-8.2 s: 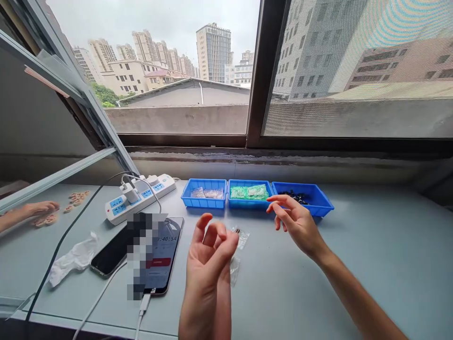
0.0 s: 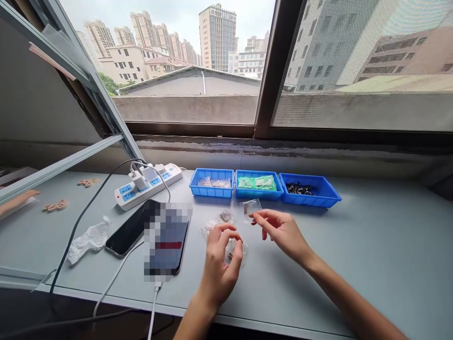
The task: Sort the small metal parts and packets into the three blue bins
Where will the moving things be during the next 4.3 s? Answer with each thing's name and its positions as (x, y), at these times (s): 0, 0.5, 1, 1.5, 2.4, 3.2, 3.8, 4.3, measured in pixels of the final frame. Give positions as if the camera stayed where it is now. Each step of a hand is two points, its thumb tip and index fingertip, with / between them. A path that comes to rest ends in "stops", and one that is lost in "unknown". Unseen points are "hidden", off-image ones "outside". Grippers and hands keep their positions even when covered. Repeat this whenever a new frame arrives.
small clear packet of metal pins: (251, 209) (220, 173) hidden hidden hidden hidden hidden hidden
small clear packet of metal pins: (235, 253) (235, 253) (236, 244) (241, 234) (235, 229) stops
left hand: (234, 241)/(241, 245) (226, 241)/(233, 246) (217, 243)/(226, 248) (226, 239)/(230, 237) (225, 232)/(232, 242) (229, 235)/(231, 236) stops
right hand: (251, 213)/(248, 222) (224, 175)/(219, 185) (231, 249)/(232, 234) (237, 238)/(239, 235) (239, 229)/(235, 222) (240, 228)/(238, 232) (238, 233)/(238, 237) (240, 232)/(236, 239)

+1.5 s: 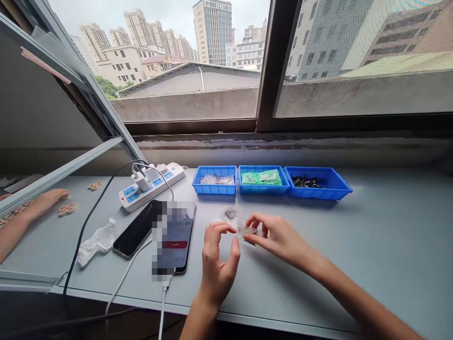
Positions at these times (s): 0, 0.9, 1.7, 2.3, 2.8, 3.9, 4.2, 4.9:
small clear packet of metal pins: (247, 231) (241, 227) (241, 230) (241, 229) (241, 229) (220, 173) hidden hidden
small clear packet of metal pins: hidden hidden hidden hidden hidden (242, 236) (242, 236) (250, 231)
left hand: (231, 237)/(235, 235) (231, 230)/(238, 240) (235, 232)/(237, 233) (235, 231)/(235, 231) (234, 231)/(234, 232) (231, 241)/(240, 243) (234, 241)/(242, 244) (239, 233)/(235, 229)
right hand: (243, 235)/(246, 232) (244, 226)/(240, 219) (246, 226)/(244, 229) (244, 230)/(244, 234) (245, 229)/(242, 236) (222, 168)/(225, 172) (237, 222)/(236, 212) (242, 237)/(240, 232)

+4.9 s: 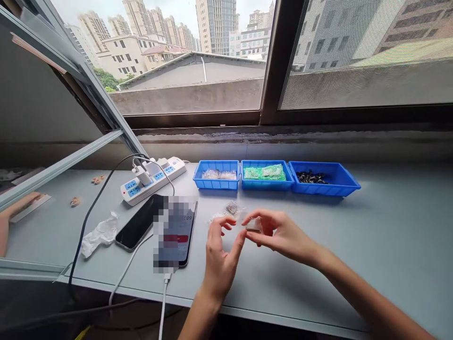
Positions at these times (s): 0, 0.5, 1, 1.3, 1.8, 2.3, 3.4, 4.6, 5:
small clear packet of metal pins: (251, 227) (243, 226) (245, 223) (246, 225) (248, 231) (243, 221) (224, 171) hidden hidden
small clear packet of metal pins: hidden hidden hidden hidden hidden hidden (237, 226) (244, 227) (248, 232)
left hand: (239, 229)/(236, 224) (236, 229)/(236, 230) (237, 229)/(237, 232) (238, 229)/(237, 228) (237, 229)/(236, 229) (231, 227)/(233, 231) (221, 235)/(223, 227) (237, 236)/(234, 224) (237, 232)/(237, 234)
right hand: (242, 233)/(240, 228) (252, 228)/(247, 229) (257, 222)/(253, 231) (266, 224)/(253, 234) (267, 229)/(250, 235) (250, 230)/(243, 222) (229, 177)/(226, 175) (247, 233)/(247, 231) (253, 233)/(250, 245)

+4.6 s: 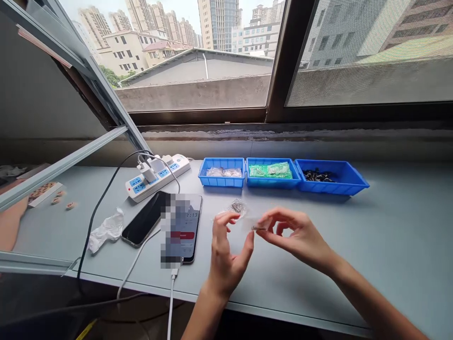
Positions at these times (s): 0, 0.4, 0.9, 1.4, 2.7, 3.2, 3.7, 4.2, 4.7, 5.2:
small clear packet of metal pins: (237, 207) (237, 207) (237, 207) (237, 207) (238, 208) (242, 220) (247, 213) (243, 217) (249, 226) (250, 227)
left hand: (245, 232)/(242, 220) (245, 229)/(246, 230) (244, 228)/(245, 227) (247, 229)/(249, 237) (230, 234)/(230, 221) (235, 232)/(241, 225) (239, 224)/(233, 214) (242, 224)/(237, 218) (243, 225)/(243, 223) (242, 225)/(246, 229)
right hand: (256, 229)/(255, 228) (262, 229)/(259, 242) (267, 223)/(258, 232) (263, 217)/(261, 222) (242, 214)/(236, 205) (252, 226)/(245, 223) (257, 222)/(250, 215) (252, 224)/(243, 207) (244, 232)/(251, 233) (258, 220)/(252, 234)

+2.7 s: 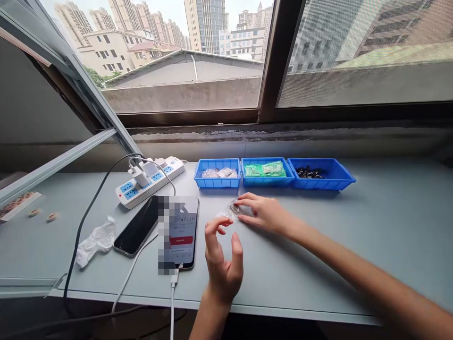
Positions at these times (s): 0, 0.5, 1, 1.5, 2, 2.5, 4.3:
small clear packet of metal pins: (236, 209) (241, 221) (247, 214) (242, 218) (250, 226) (250, 227) hidden
small clear packet with metal part: hidden (238, 204) (238, 204) (238, 204) (238, 204) (238, 204) (259, 218)
left hand: (231, 236)/(231, 223) (236, 234)/(241, 226) (239, 225)/(233, 216) (243, 225)/(237, 220) (243, 226)/(243, 224) (242, 227)/(246, 230) (240, 224)/(231, 218)
right hand: (240, 215)/(234, 206) (251, 226)/(243, 224) (257, 222)/(249, 215) (252, 225)/(243, 208) (245, 234)/(252, 233) (258, 220)/(252, 234) (264, 225)/(260, 217)

